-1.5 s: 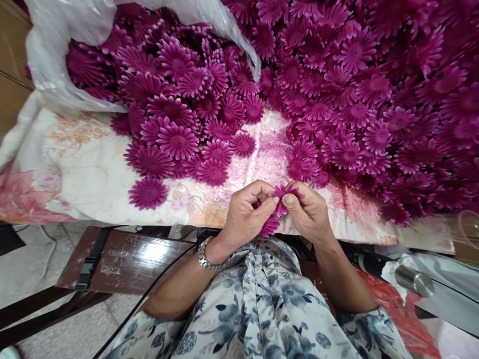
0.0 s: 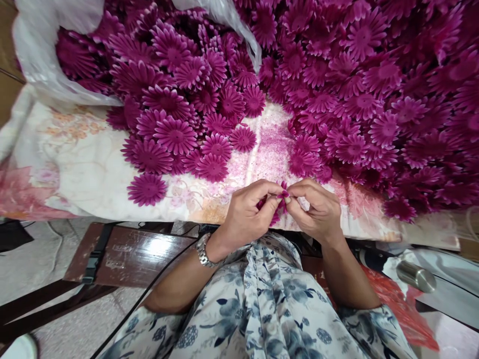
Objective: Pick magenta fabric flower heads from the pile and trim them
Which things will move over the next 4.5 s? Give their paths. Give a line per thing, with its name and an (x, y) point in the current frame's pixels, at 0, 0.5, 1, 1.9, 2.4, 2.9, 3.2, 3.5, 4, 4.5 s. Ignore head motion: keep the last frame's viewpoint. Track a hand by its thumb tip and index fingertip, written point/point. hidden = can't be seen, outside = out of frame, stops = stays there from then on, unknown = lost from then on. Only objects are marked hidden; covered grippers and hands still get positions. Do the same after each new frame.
magenta fabric flower head: (284, 196) (284, 201) (283, 199) (282, 202) (283, 202) (285, 202) (283, 200) (281, 192) (319, 181) (319, 181)
layered magenta fabric flower head: (274, 215) hidden hidden hidden hidden hidden (272, 218) (271, 213) (263, 206) hidden
left hand: (277, 197)/(284, 198) (276, 201)/(285, 202) (274, 200)/(282, 208) (271, 199)/(275, 208) (275, 200)/(281, 208) (275, 199)/(279, 210) (271, 197)/(277, 205) (271, 190)/(275, 196) (268, 178)/(274, 176) (292, 180)/(299, 166)
right hand: (289, 197)/(284, 202) (287, 200)/(285, 204) (286, 202)/(286, 206) (288, 202)/(282, 205) (286, 199)/(283, 202) (289, 197)/(289, 204) (287, 196)/(288, 203) (288, 195)/(285, 195) (318, 188)/(318, 184) (316, 148)/(318, 140)

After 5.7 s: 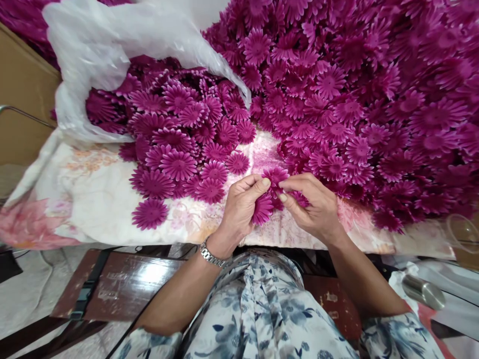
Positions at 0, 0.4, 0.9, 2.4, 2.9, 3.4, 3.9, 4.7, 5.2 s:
layered magenta fabric flower head: (262, 208) (264, 214) (272, 218) (280, 200) hidden hidden hidden (289, 194) (267, 210)
magenta fabric flower head: hidden hidden hidden hidden hidden (366, 160) (356, 176) hidden hidden
left hand: (276, 180)/(266, 186) (278, 185)/(269, 197) (277, 192)/(278, 201) (270, 202)/(272, 204) (280, 199)/(282, 200) (273, 203)/(277, 201) (275, 200)/(278, 203) (301, 167)/(304, 174) (277, 185)/(279, 192)
right hand: (283, 194)/(279, 189) (284, 198)/(278, 197) (286, 196)/(282, 194) (335, 170)/(338, 160) (339, 172)/(335, 160) (359, 161)/(362, 159) (349, 166)/(355, 185) (333, 181)/(345, 201) (317, 195)/(322, 200)

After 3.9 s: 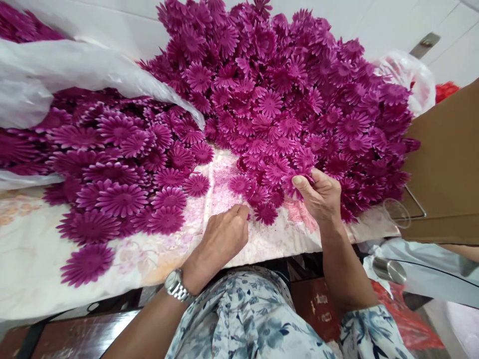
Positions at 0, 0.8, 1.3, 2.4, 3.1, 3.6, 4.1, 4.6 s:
magenta fabric flower head: (266, 212) (266, 212) (266, 212) (261, 219) (258, 224) (261, 229) (266, 230) (237, 215)
layered magenta fabric flower head: hidden (244, 212) (225, 232) (255, 247) (251, 251) (252, 257) (249, 260) (222, 250)
left hand: (239, 218)/(244, 220) (251, 184)/(256, 189) (232, 204)/(237, 210) (258, 223)/(259, 233) (255, 229)/(250, 236) (257, 234)/(254, 243) (256, 236)/(255, 242) (233, 220)/(227, 229)
right hand: (293, 176)/(304, 191) (280, 193)/(297, 208) (275, 206)/(283, 208) (270, 225)/(269, 230) (267, 227)/(265, 230) (264, 231)/(264, 236) (268, 228)/(270, 231) (297, 202)/(297, 204)

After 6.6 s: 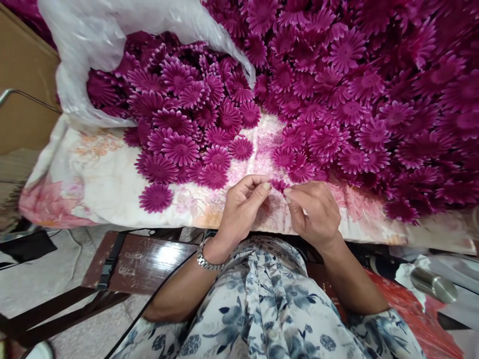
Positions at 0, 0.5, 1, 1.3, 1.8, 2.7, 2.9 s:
layered magenta fabric flower head: (278, 186) (268, 196) (271, 196) (273, 198) (276, 202) (275, 203) (260, 190)
left hand: (273, 185)/(272, 181) (271, 189)/(269, 179) (270, 191)/(271, 179) (272, 197)/(272, 181) (275, 196)/(275, 192) (269, 197)/(265, 202) (260, 189)/(255, 194)
right hand: (288, 201)/(279, 197) (278, 200)/(273, 193) (279, 194)/(275, 197) (279, 196)/(277, 202) (283, 200)/(282, 205) (286, 202)/(285, 207) (303, 190)/(304, 192)

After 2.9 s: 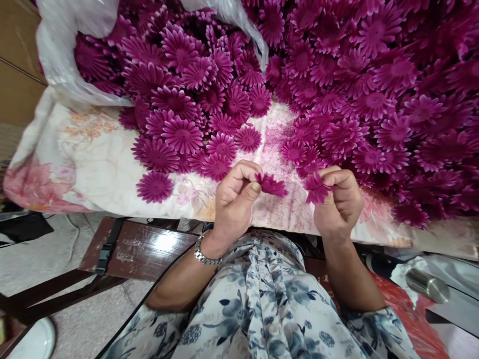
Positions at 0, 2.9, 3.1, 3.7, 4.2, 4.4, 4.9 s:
layered magenta fabric flower head: (272, 185) (284, 180) (286, 181) (287, 183) (290, 184) (289, 185) (289, 179)
left hand: (272, 184)/(265, 189) (295, 186)/(286, 182) (298, 189)/(292, 184) (283, 193)/(283, 192) (285, 195)/(282, 198) (282, 195)/(283, 197) (285, 186)/(280, 190)
right hand: (318, 189)/(318, 191) (372, 213)/(372, 208) (302, 199)/(290, 182) (287, 197)/(293, 171) (288, 192)/(292, 191) (287, 192)/(289, 188) (288, 178)/(291, 186)

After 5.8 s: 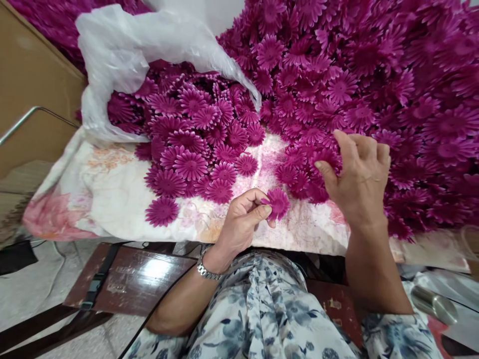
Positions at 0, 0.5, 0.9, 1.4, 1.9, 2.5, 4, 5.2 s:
layered magenta fabric flower head: (277, 202) (276, 197) (280, 199) (280, 199) (284, 190) (286, 198) (290, 203) (286, 206)
left hand: (277, 207)/(268, 208) (275, 201)/(267, 202) (277, 205)/(273, 207) (277, 201)/(270, 205) (274, 194)/(274, 191) (283, 200)/(274, 203) (280, 210)/(285, 211) (280, 211)/(280, 212)
right hand: (317, 163)/(332, 140) (306, 176)/(308, 167) (276, 206)/(283, 195) (278, 197)/(272, 179) (283, 191)/(281, 167) (299, 193)/(296, 195) (295, 202)/(293, 201) (306, 194)/(303, 200)

